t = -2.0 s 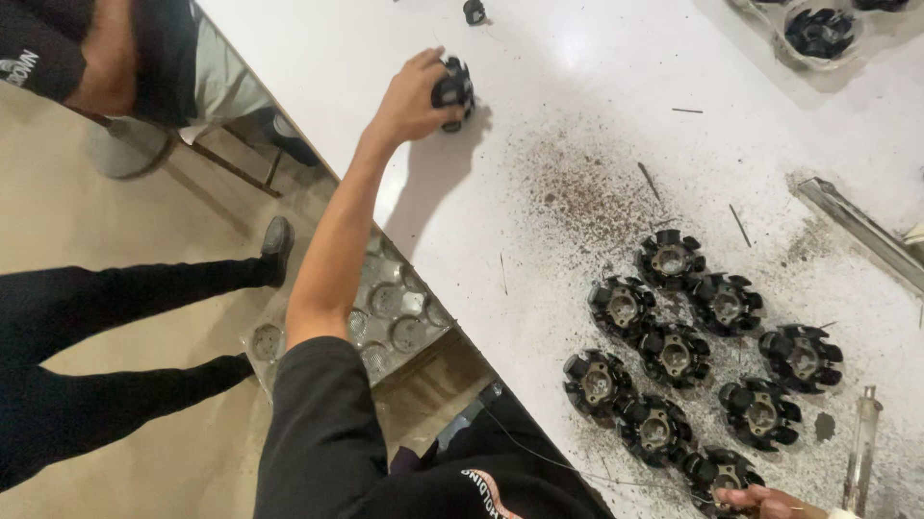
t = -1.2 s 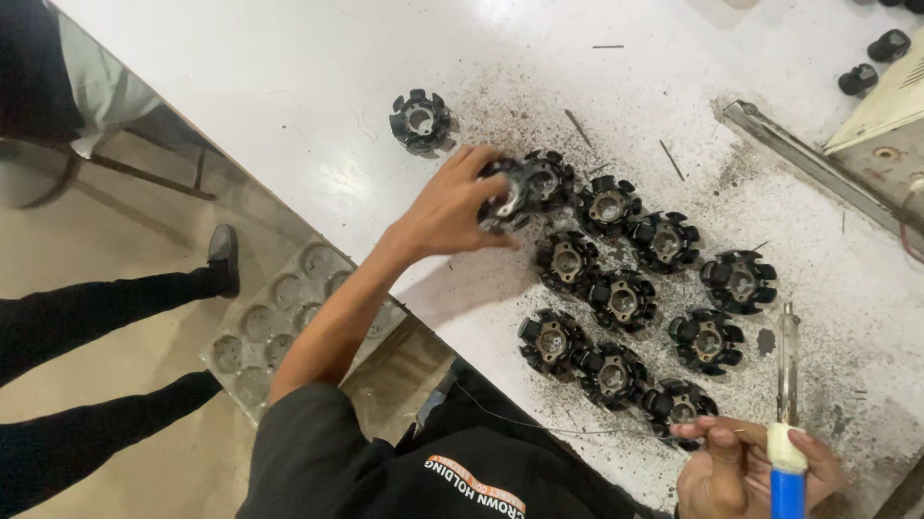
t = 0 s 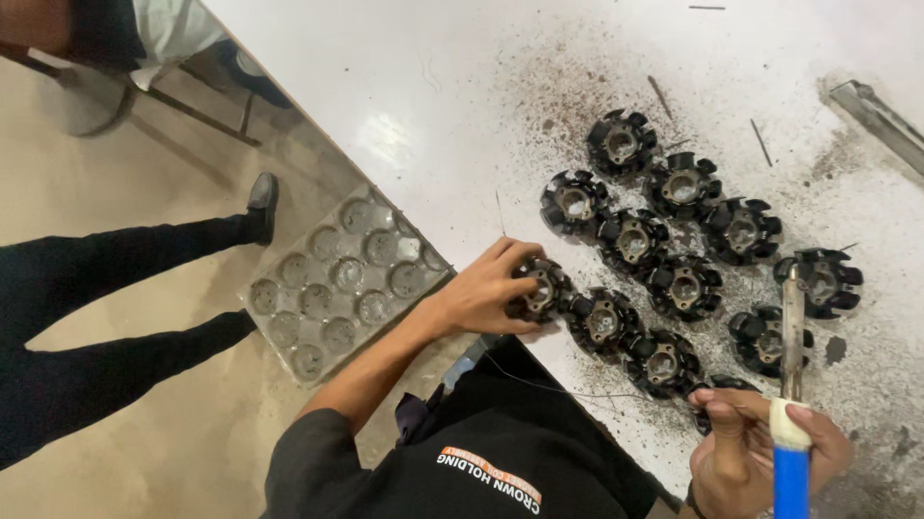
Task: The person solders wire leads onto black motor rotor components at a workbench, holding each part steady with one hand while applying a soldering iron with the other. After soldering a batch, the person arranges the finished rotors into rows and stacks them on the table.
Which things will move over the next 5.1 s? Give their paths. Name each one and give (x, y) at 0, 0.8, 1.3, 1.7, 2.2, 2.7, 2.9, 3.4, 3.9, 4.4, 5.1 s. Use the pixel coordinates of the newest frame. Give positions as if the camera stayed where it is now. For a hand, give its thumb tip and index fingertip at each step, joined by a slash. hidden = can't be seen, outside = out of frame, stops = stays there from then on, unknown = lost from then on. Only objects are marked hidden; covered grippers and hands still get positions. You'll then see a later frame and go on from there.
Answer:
blue soldering iron with yellow cord: (790, 422) (690, 444) (662, 440) (661, 432) (652, 433) (652, 428) (652, 426) (686, 333) (689, 335) (690, 330) (680, 321)
thin solder wire: (614, 395) (483, 280) (479, 294) (481, 296) (483, 298) (482, 279) (482, 271) (482, 251) hidden hidden hidden
left hand: (533, 323)/(524, 289) (556, 323)/(585, 312) (560, 333)/(575, 322) (563, 338)/(568, 328) (562, 336)/(564, 330) (556, 331)/(570, 321) (565, 327)/(578, 318) (586, 238)/(619, 223) (596, 245)/(606, 242) (592, 243)/(601, 244) (594, 239)/(600, 237)
right hand: (725, 392)/(794, 406) (709, 462)/(689, 424) (667, 443)/(665, 420) (671, 433)/(663, 415) (664, 432)/(660, 415) (658, 433)/(654, 414) (670, 435)/(666, 414) (698, 332)/(694, 317) (707, 335)/(698, 323) (707, 328)/(697, 316) (695, 320)/(689, 308)

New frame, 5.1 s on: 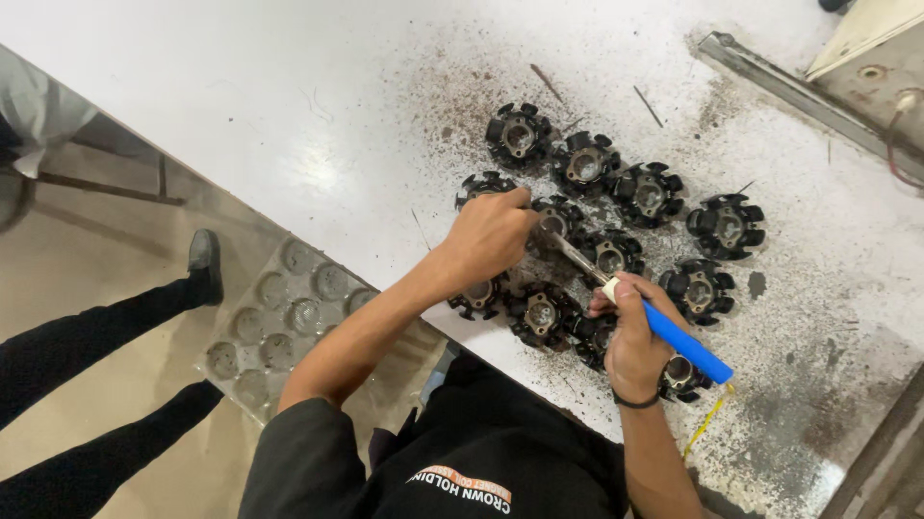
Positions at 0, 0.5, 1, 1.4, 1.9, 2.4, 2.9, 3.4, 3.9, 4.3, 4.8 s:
blue soldering iron with yellow cord: (616, 290) (636, 291) (661, 225) (659, 247) (650, 246) (658, 242) (659, 239) (700, 202) (599, 191) stops
left hand: (521, 231)/(526, 228) (522, 226)/(535, 215) (574, 142)/(581, 143) (543, 172)/(564, 164) (551, 188)/(549, 189) (542, 185)/(558, 179) (546, 184)/(552, 182) (495, 130)/(501, 127) (495, 145)/(502, 140) (499, 149)/(509, 139) (497, 144)/(511, 138)
right hand: (629, 287)/(622, 275) (654, 284)/(647, 270) (677, 221)/(666, 211) (672, 241)/(666, 229) (663, 240)/(656, 229) (669, 235)/(657, 228) (670, 235)/(661, 225) (708, 189)/(694, 184) (611, 181)/(603, 174) stops

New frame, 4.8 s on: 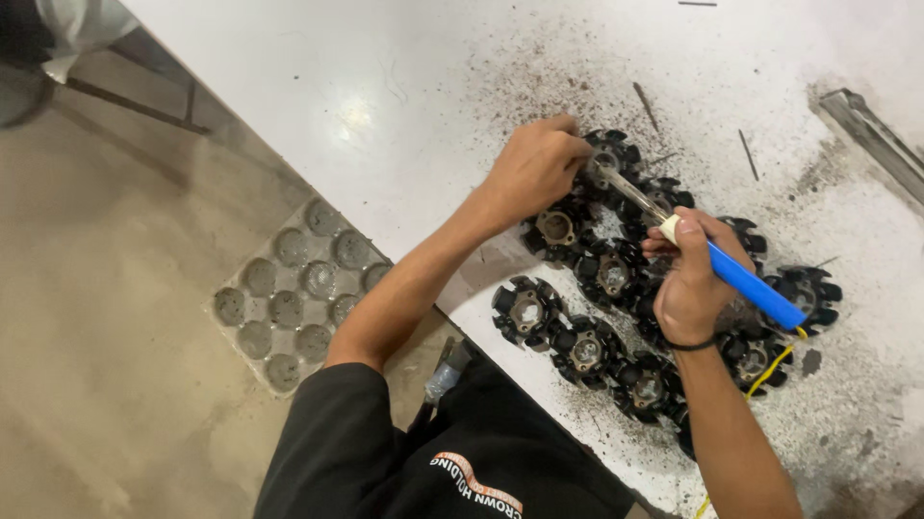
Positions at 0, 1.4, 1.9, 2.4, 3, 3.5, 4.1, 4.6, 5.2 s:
blue soldering iron with yellow cord: (674, 229) (682, 225) (641, 294) (643, 275) (651, 267) (650, 268) (619, 396) (600, 403) (596, 406)
thin solder wire: hidden hidden hidden hidden hidden hidden (405, 311) (404, 314) (403, 335)
left hand: (572, 156)/(588, 153) (575, 149)/(575, 150) (522, 228)/(533, 215) (528, 245)/(530, 236) (528, 246)/(534, 234) (531, 239)/(534, 229) (488, 314)/(498, 303) (496, 331)/(507, 314) (493, 333)/(508, 315)
right hand: (690, 222)/(682, 211) (701, 217)/(690, 204) (652, 285)/(643, 268) (654, 270)/(644, 257) (668, 259)/(655, 249) (665, 264)/(653, 253) (630, 399)/(626, 378) (615, 412)/(613, 392) (615, 415)/(607, 402)

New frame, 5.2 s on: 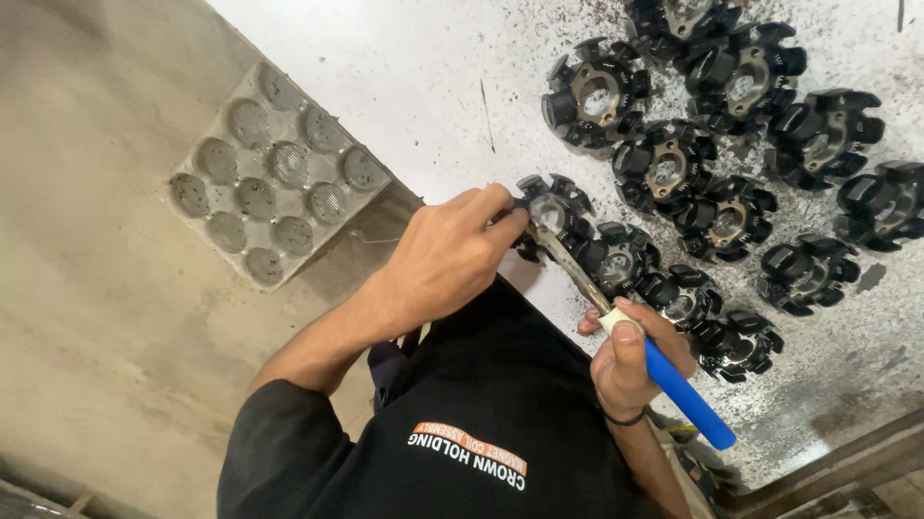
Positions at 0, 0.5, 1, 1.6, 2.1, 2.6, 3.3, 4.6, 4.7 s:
blue soldering iron with yellow cord: (618, 324) (620, 325) (626, 320) (617, 326) (825, 471) outside outside stops
cream and blue soldering iron with green cord: hidden hidden hidden hidden hidden (771, 477) (732, 516) (711, 325) (708, 329)
thin solder wire: (387, 241) (391, 228) hidden hidden outside (615, 484) (661, 462) hidden hidden
left hand: (498, 238)/(519, 216) (505, 241)/(520, 218) (499, 236)/(517, 216) (495, 238)/(509, 220) (601, 431)/(615, 455) outside (661, 455)/(663, 460) (576, 254)/(601, 251) (568, 244)/(595, 240)
right hand: (633, 329)/(623, 312) (639, 329)/(629, 310) (638, 328)/(630, 310) (627, 331)/(621, 311) (837, 477)/(854, 457) outside outside (744, 429)/(766, 340) (746, 426)/(760, 342)

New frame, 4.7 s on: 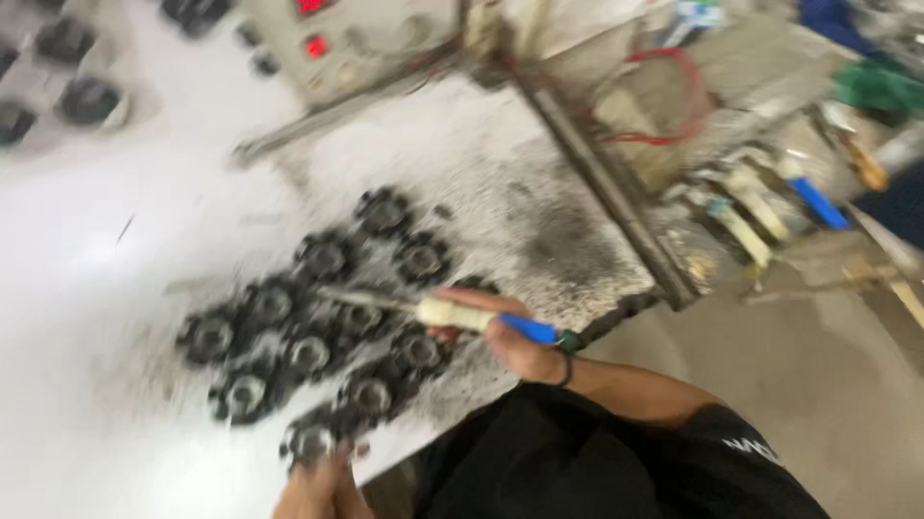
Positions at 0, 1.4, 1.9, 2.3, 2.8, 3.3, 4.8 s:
cream and blue soldering iron with green cord: (459, 316) (544, 387) (519, 377) (507, 321) (463, 340) (439, 254) (371, 257)
thin solder wire: hidden (305, 518) (287, 513) (269, 508) (284, 501) hidden hidden
left hand: (347, 423)/(348, 403) (376, 449)/(367, 425) (345, 471)/(330, 448) (307, 403)/(298, 376) (333, 399)/(323, 380) (233, 399)/(222, 388) (223, 374)/(218, 353)
right hand: (498, 328)/(449, 298) (505, 401)/(490, 375) (466, 397)/(452, 372) (473, 334)/(468, 304) (409, 361)/(399, 332) (390, 277)/(385, 262) (331, 281)/(321, 266)

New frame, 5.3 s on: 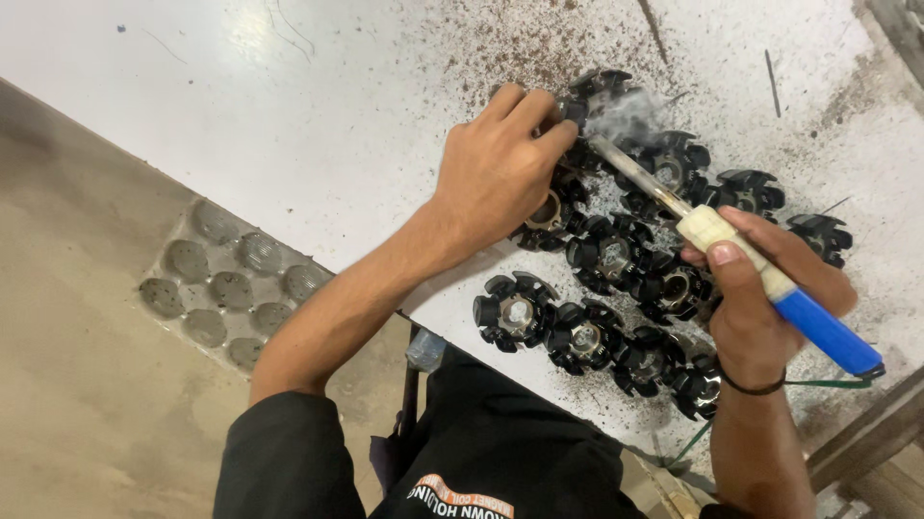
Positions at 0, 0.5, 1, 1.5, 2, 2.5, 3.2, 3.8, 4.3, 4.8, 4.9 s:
cream and blue soldering iron with green cord: (731, 248) (736, 231) (688, 338) (662, 350) (635, 439) (601, 468) outside outside stops
thin solder wire: hidden hidden (380, 287) (384, 287) hidden hidden hidden hidden (372, 140) (398, 125) (399, 135)
left hand: (550, 151)/(567, 134) (569, 138)/(573, 127) (498, 247)/(513, 209) (506, 250)/(518, 230) (465, 337)/(488, 312) (468, 346)/(485, 327) (334, 412)/(336, 414) (454, 262)/(453, 260) (291, 221)/(289, 205) (318, 183)/(331, 157) (369, 170)/(387, 140)
right hand: (731, 246)/(738, 221) (729, 224)/(737, 192) (683, 337)/(696, 304) (649, 341)/(667, 310) (634, 427)/(643, 392) (590, 457)/(603, 427) outside/(780, 514) (777, 509)/(780, 484) (567, 142)/(560, 131) unknown

